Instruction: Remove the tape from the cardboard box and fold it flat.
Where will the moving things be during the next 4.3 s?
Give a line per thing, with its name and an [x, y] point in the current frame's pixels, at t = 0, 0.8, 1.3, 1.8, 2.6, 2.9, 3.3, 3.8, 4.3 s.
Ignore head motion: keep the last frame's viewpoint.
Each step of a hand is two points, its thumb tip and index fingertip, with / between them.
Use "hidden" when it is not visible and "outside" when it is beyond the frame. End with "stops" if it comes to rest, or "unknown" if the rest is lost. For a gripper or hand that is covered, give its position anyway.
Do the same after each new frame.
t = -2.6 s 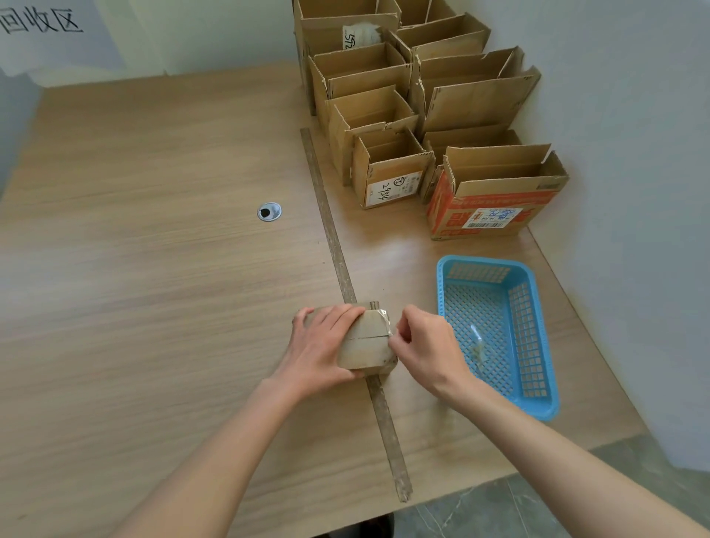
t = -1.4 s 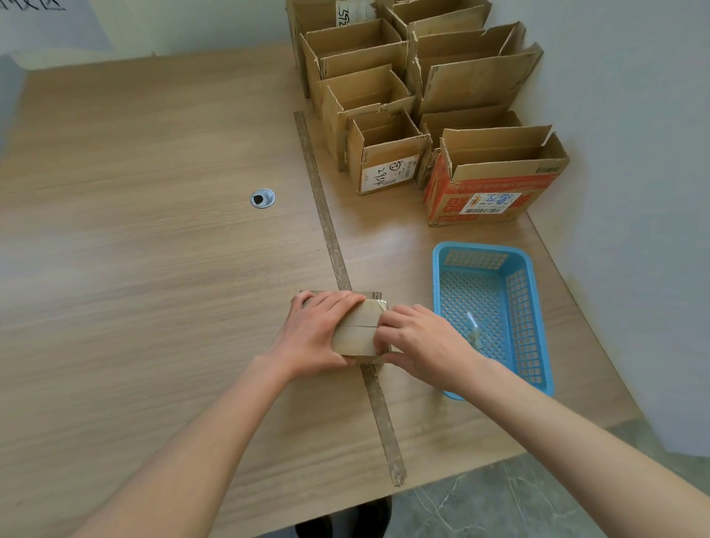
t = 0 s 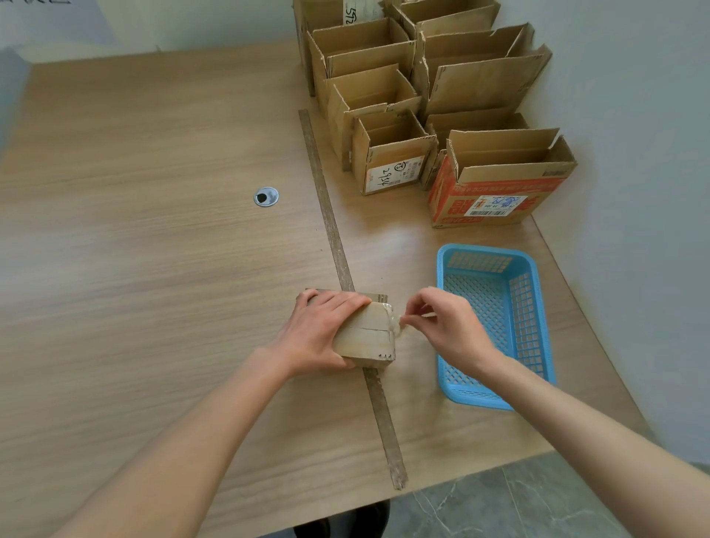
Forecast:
small plain brown cardboard box: [351, 329] [355, 325] [351, 315] [346, 315] [346, 318] [350, 318] stops
crumpled strip of clear tape: [395, 324] [399, 313] [399, 317] [402, 344] [390, 339] [451, 292] [468, 329] [470, 318] [470, 334]
left hand: [359, 363]/[367, 300] [362, 359]/[374, 298] [375, 365]/[373, 283] [359, 353]/[380, 303] [376, 345]/[375, 312] [375, 348]/[374, 316] [378, 346]/[376, 315] [378, 346]/[376, 315] [371, 319]/[354, 273]
right hand: [403, 319]/[410, 318] [408, 314]/[403, 317] [409, 320]/[408, 320] [410, 335]/[408, 337] [387, 337]/[388, 334] [464, 290]/[472, 279] [478, 345]/[480, 335] [498, 352]/[467, 324] [376, 325]/[385, 294]

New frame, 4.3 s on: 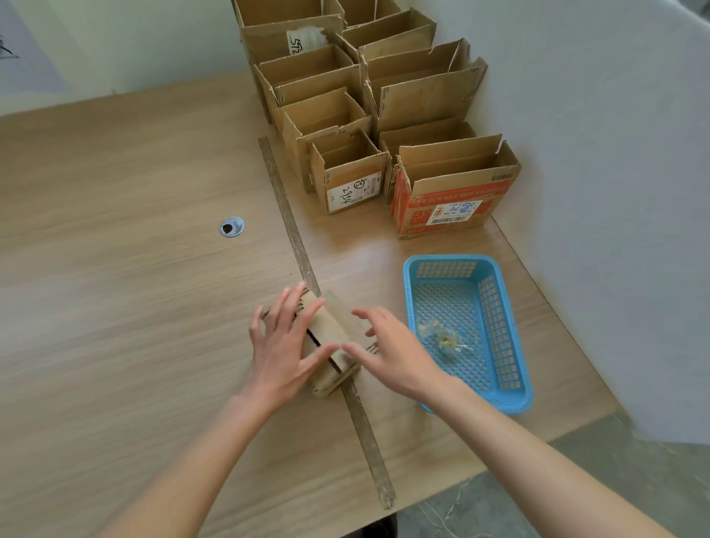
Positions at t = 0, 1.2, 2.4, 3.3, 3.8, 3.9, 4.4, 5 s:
small plain brown cardboard box: [322, 339] [304, 287] [301, 346] [292, 355] [101, 321] [11, 314] outside outside
left hand: [338, 340]/[319, 296] [232, 280]/[240, 256] [289, 357]/[266, 320] [280, 389]/[238, 355] [64, 372]/outside outside outside outside
right hand: [344, 345]/[352, 312] [354, 279]/[332, 248] [302, 352]/[299, 316] [320, 371]/[321, 329] [133, 343]/[117, 286] [37, 337]/[17, 271] outside outside

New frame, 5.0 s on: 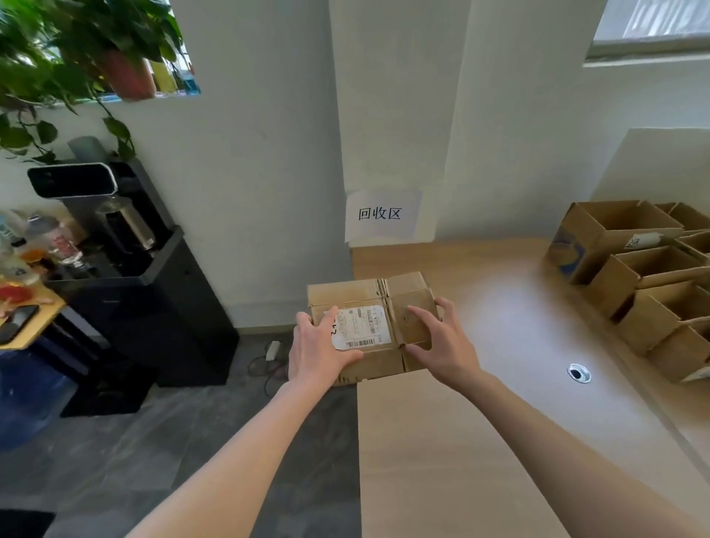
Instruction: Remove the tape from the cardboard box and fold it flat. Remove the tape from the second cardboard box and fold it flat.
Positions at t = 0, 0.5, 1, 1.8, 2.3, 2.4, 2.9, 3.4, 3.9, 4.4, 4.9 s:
small plain brown cardboard box: [373, 326] [399, 299] [386, 270] [382, 269] [388, 266] stops
left hand: [364, 349]/[329, 302] [390, 310]/[367, 276] [381, 277]/[365, 258] [386, 276]/[375, 262] [388, 266]/[381, 251] [389, 265]/[383, 251] [481, 271]/[476, 241] outside unknown
right hand: [407, 345]/[413, 306] [424, 312]/[429, 285] [397, 273]/[405, 259] [393, 271]/[399, 260] [391, 260]/[397, 247] [398, 262]/[404, 250] [502, 275]/[527, 251] outside unknown

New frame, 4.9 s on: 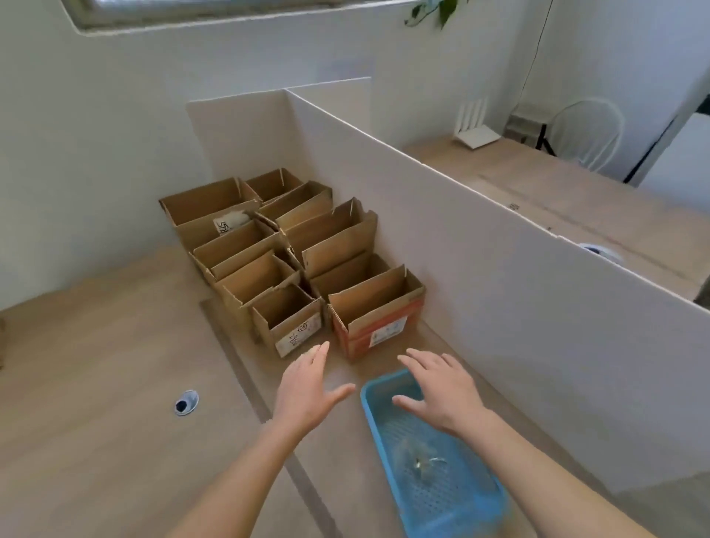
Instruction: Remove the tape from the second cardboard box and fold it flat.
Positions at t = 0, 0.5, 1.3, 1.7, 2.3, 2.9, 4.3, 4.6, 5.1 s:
cardboard box with red print: [377, 314] [380, 309] [213, 386] [94, 492] outside outside outside stops
small piece of clear tape: hidden hidden hidden hidden outside [209, 536] outside outside outside
left hand: [357, 381]/[325, 339] [365, 345]/[347, 319] [135, 437]/[97, 406] outside outside outside/[184, 510] outside/[184, 522] stops
right hand: [391, 392]/[399, 350] [392, 363]/[398, 335] [251, 450]/[281, 346] outside/[161, 450] outside/[229, 495] outside/[213, 523] outside outside outside

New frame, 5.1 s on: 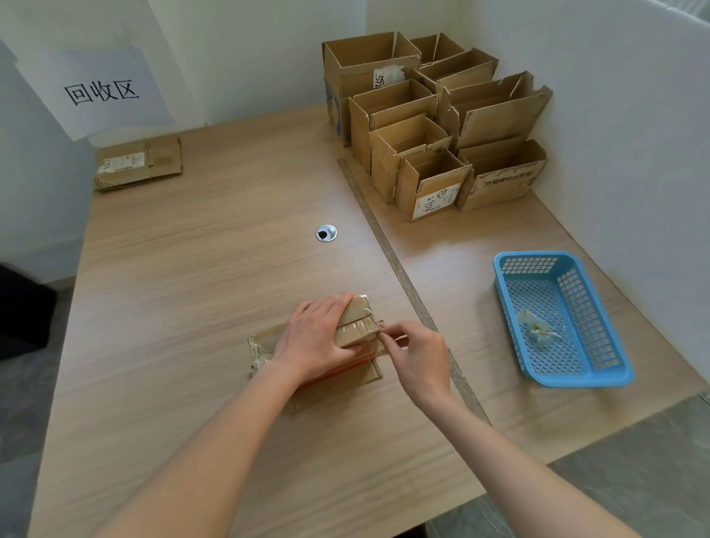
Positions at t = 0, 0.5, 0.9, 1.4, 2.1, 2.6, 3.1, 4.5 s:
small piece of clear tape: [378, 328] [375, 321] [367, 321] stops
right hand: [382, 334]/[381, 335] [369, 349]/[378, 316] [369, 344]/[370, 329] [365, 343]/[373, 328] [364, 336]/[374, 329] [365, 345]/[369, 323] [380, 334]/[370, 321] [386, 334]/[370, 320]

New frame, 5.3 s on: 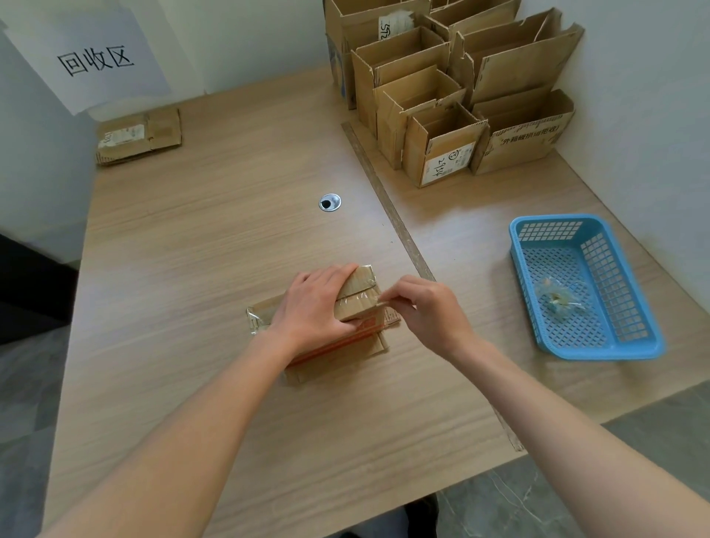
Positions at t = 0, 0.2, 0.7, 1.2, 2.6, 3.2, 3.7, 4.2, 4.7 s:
cardboard box with red print: [322, 322] [325, 323] [320, 329] [312, 336] [300, 342] [350, 322] [401, 292] [400, 293] [397, 300]
small piece of clear tape: [378, 298] [383, 290] [385, 302] [410, 299] [402, 326] [462, 308] [562, 278] [552, 278] [554, 284]
left hand: [359, 325]/[354, 266] [362, 332]/[360, 274] [364, 340]/[363, 277] [354, 369]/[362, 309] [357, 376]/[348, 313] [427, 336]/[398, 282] [483, 292]/[441, 254] [476, 300]/[442, 260] [477, 308]/[441, 265]
right hand: [387, 301]/[384, 300] [392, 288]/[389, 290] [392, 311]/[371, 290] [413, 295]/[413, 299] [409, 326]/[404, 327] [460, 306]/[463, 306] [566, 275]/[562, 270] [569, 280]/[548, 272] [574, 279]/[559, 275]

